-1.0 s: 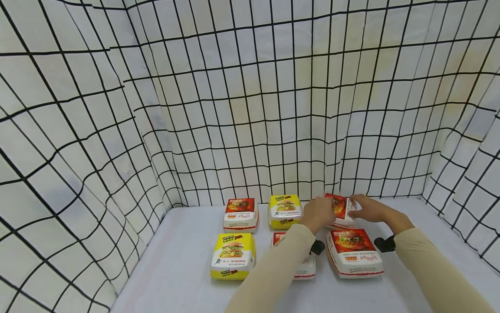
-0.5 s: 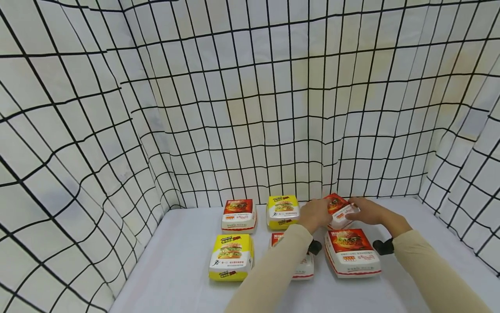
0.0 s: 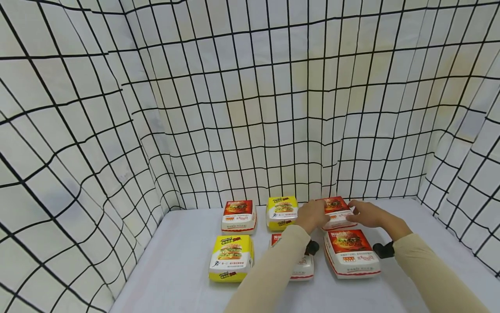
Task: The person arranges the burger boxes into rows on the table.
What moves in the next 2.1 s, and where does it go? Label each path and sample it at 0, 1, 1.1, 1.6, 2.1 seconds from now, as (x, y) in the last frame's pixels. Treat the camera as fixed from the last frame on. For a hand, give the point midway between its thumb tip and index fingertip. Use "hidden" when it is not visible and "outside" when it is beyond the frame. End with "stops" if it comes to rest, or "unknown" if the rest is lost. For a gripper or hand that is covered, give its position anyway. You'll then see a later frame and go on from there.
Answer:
left hand: (318, 212) (315, 211) (315, 210) (313, 200) (306, 217)

